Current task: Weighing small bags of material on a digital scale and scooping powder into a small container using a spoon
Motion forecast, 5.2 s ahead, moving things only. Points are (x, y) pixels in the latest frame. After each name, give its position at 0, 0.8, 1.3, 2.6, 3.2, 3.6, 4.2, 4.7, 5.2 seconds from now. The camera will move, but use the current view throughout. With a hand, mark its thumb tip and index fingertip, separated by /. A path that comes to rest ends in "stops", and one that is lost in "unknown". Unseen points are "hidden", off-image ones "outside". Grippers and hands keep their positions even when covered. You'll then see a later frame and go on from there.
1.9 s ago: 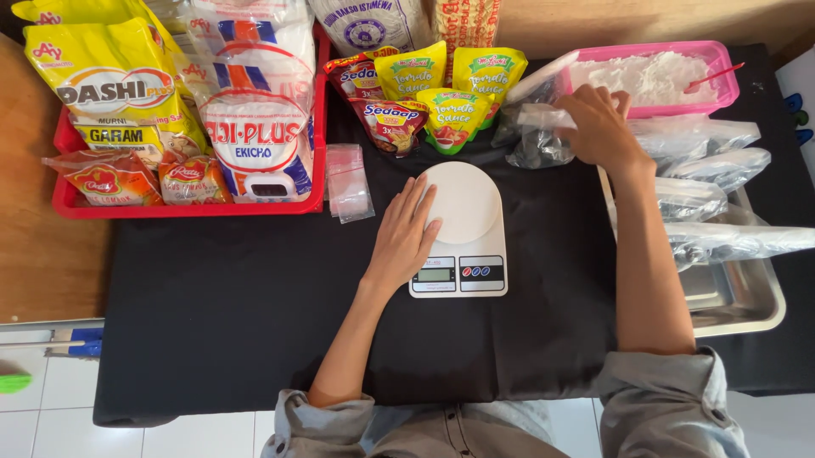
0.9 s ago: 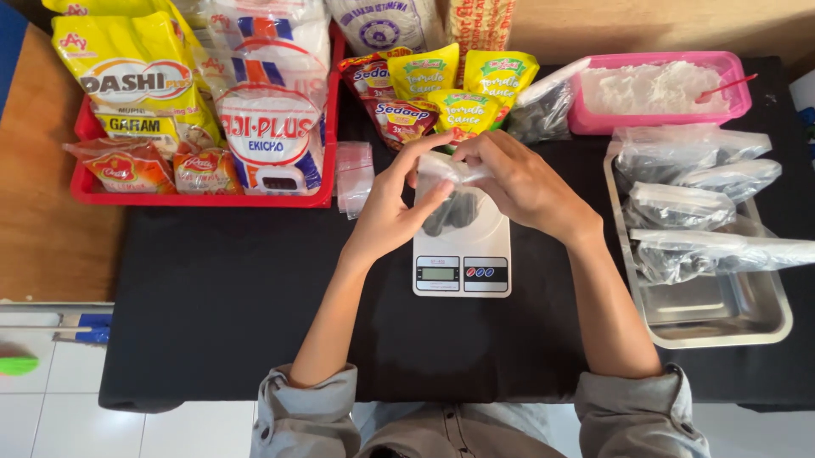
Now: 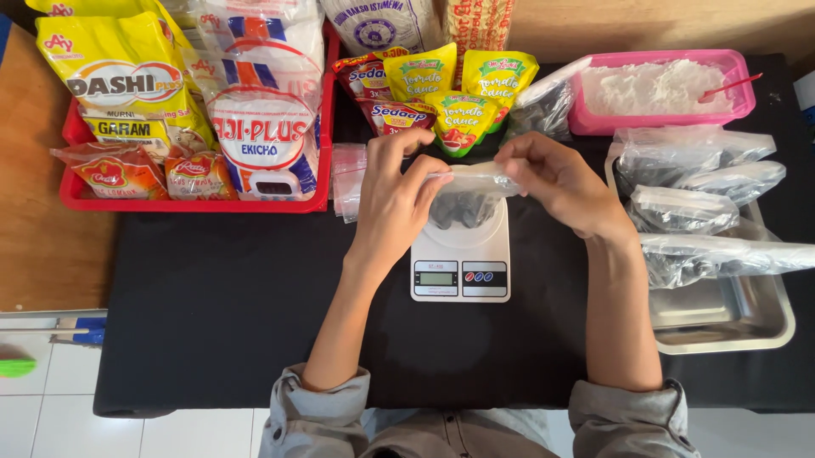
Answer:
clear zip bag of dark pieces: (467, 197) (465, 200) (464, 200) (467, 207) (449, 209) (446, 206) (472, 217) (561, 247) (712, 291)
left hand: (450, 170)/(439, 173) (448, 186)/(443, 181) (437, 174)/(453, 168) (453, 201)/(455, 186) (446, 191)/(451, 183) (459, 204)/(454, 182) (492, 230)/(485, 199) (550, 257)/(553, 213) (520, 238)/(523, 212)
right hand: (507, 165)/(499, 162) (507, 166)/(489, 163) (495, 167)/(494, 171) (482, 174)/(472, 176) (454, 208)/(459, 191) (455, 194)/(463, 201) (501, 203)/(493, 213) (603, 241)/(588, 247) (755, 290)/(756, 288)

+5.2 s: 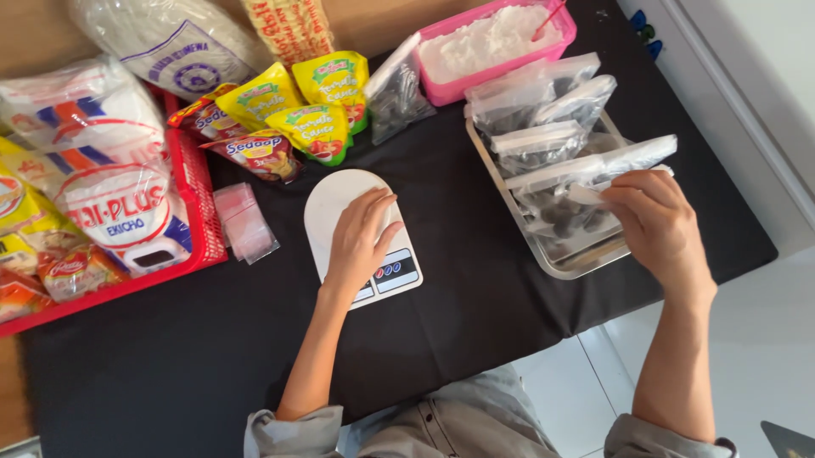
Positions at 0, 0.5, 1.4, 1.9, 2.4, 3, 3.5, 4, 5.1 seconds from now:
clear zip bag of dark pieces: (596, 207) (608, 206) (603, 205) (594, 201) (622, 194) stops
clear zip bag of dark pieces: (397, 95) (397, 95) (397, 95) (397, 95) (397, 95) (397, 95) (397, 95) (394, 101) (324, 207)
left hand: (401, 222)/(395, 197) (400, 221)/(394, 202) (398, 221)/(395, 204) (397, 223)/(391, 204) (354, 233)/(347, 207) (316, 241)/(304, 212) (317, 240)/(299, 211) (313, 242)/(298, 213) (298, 193)/(298, 174)
right hand: (605, 198)/(606, 196) (635, 188)/(627, 189) (626, 189)/(616, 189) (600, 192)/(594, 176) (502, 196)/(497, 169) (375, 206)/(361, 179) (359, 193)/(346, 167) (424, 74)/(391, 63) (302, 182)/(316, 180)

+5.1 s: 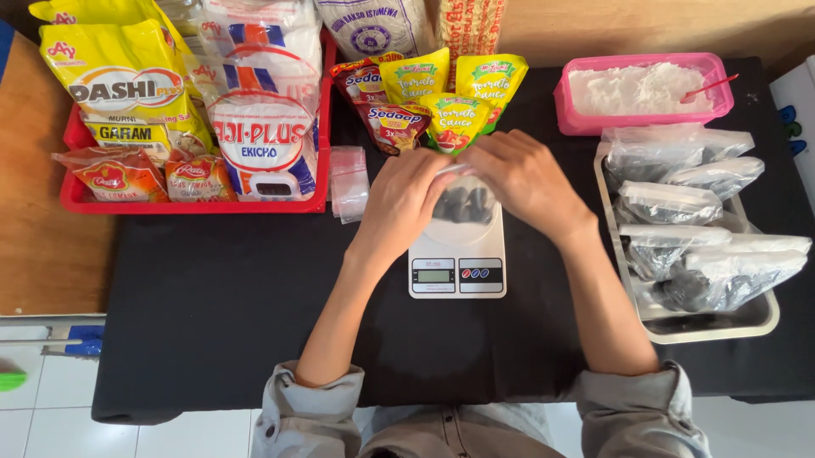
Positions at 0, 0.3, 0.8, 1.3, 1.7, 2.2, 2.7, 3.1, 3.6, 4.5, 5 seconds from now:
clear zip bag of dark pieces: (463, 197) (451, 187) (449, 191) (448, 199) (446, 199) (445, 198) (447, 197) (448, 197) (456, 205) (659, 278) (689, 292)
left hand: (453, 176)/(457, 159) (435, 165)/(431, 181) (447, 179)/(448, 159) (454, 196)/(446, 177) (438, 175)/(423, 186) (426, 174)/(440, 173) (440, 192)/(434, 178) (441, 189)/(432, 184) (457, 186)/(439, 188) (501, 228)/(498, 195) (497, 226)/(494, 198)
right hand: (462, 168)/(471, 170) (451, 161)/(460, 163) (457, 153)/(455, 148) (460, 184)/(461, 169) (454, 178)/(464, 178) (458, 170)/(456, 169) (457, 177)/(461, 182) (454, 173)/(464, 182) (456, 185)/(463, 182) (697, 271)/(686, 277) (752, 304)/(721, 286)

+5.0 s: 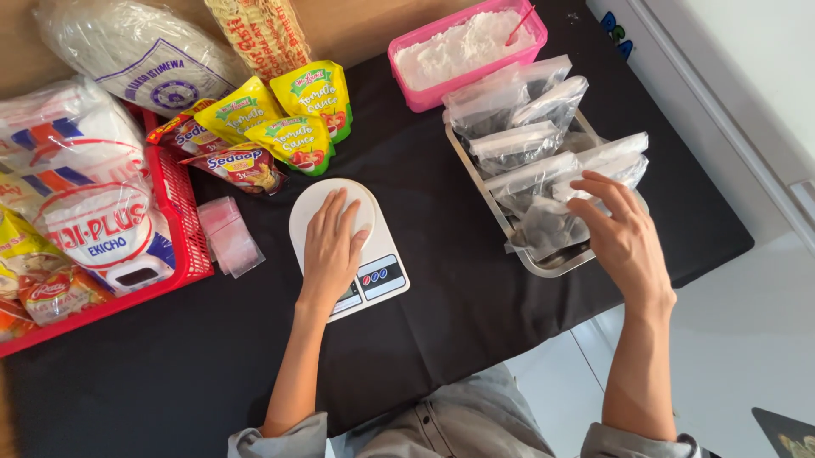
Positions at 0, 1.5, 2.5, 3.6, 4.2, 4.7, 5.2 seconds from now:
white digital scale: (348, 247) (348, 247) (348, 247) (348, 247) (346, 246) (332, 262) (296, 299)
left hand: (366, 229)/(359, 202) (368, 231)/(359, 202) (364, 234)/(357, 204) (331, 257)/(290, 226) (321, 250)/(282, 226) (309, 268)/(268, 245) (275, 307)/(229, 282)
right hand: (608, 215)/(574, 210) (562, 220)/(564, 215) (598, 208)/(592, 207) (412, 208)/(404, 185) (355, 215)/(363, 187) (343, 234)/(348, 202) (303, 278)/(308, 241)

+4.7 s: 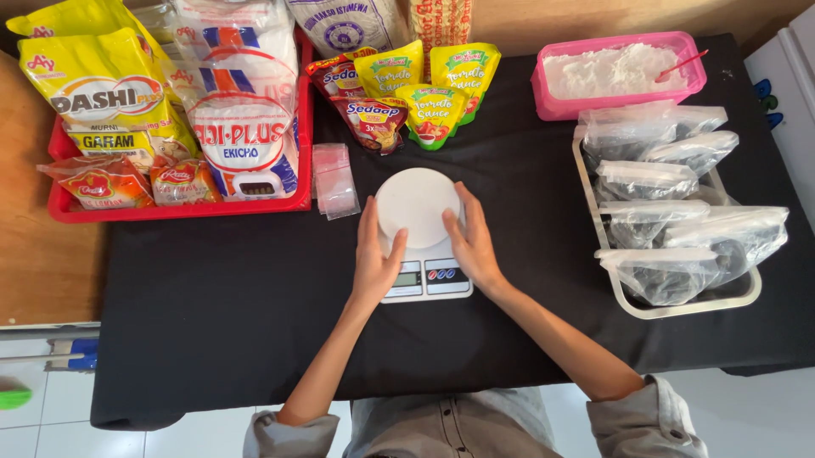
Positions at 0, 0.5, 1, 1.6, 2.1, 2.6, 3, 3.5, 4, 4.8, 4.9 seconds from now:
white digital scale: (422, 235) (380, 258) (333, 272) (291, 290) (250, 296) (223, 294) (221, 295) (227, 292) stops
left hand: (404, 233)/(373, 199) (363, 259)/(332, 222) (315, 273)/(295, 240) (273, 293)/(250, 264) (228, 299)/(205, 272) (183, 291)/(173, 263) (220, 287)/(193, 262) (313, 270)/(290, 240) (396, 236)/(386, 207) (422, 219)/(413, 188) (422, 219)/(413, 188)
right hand: (447, 212)/(458, 184) (398, 240)/(411, 208) (344, 261)/(359, 222) (301, 283)/(310, 238) (258, 291)/(264, 244) (226, 292)/(236, 246) (240, 293)/(245, 243) (319, 280)/(316, 233) (427, 241)/(430, 203) (490, 214)/(493, 183) (490, 214)/(492, 183)

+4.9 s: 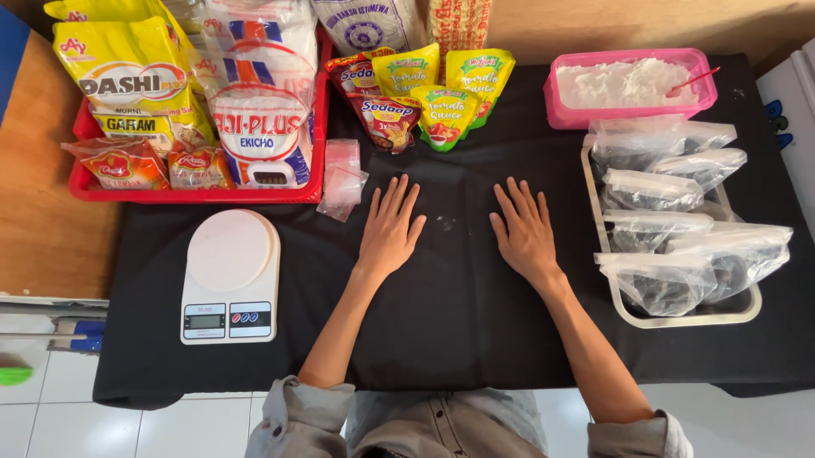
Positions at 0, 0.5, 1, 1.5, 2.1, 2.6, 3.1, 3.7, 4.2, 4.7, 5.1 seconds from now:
pink container of white powder with red spoon: (630, 88) (630, 88) (630, 87) (627, 83) (585, 91) (553, 139) (537, 186) (529, 208) stops
stainless steel tray: (669, 228) (669, 228) (669, 228) (669, 228) (669, 228) (669, 228) (669, 228) (669, 228) (672, 226) (680, 226) (691, 221)
right hand: (492, 215)/(496, 186) (549, 127)/(545, 133) (576, 95)/(578, 110) (577, 102)/(593, 110) (563, 132)/(566, 131) (562, 199)/(560, 196) (568, 254)/(570, 254) (561, 270)/(567, 274) (579, 234)/(576, 246) (576, 201)/(577, 183) (577, 195)/(588, 172)

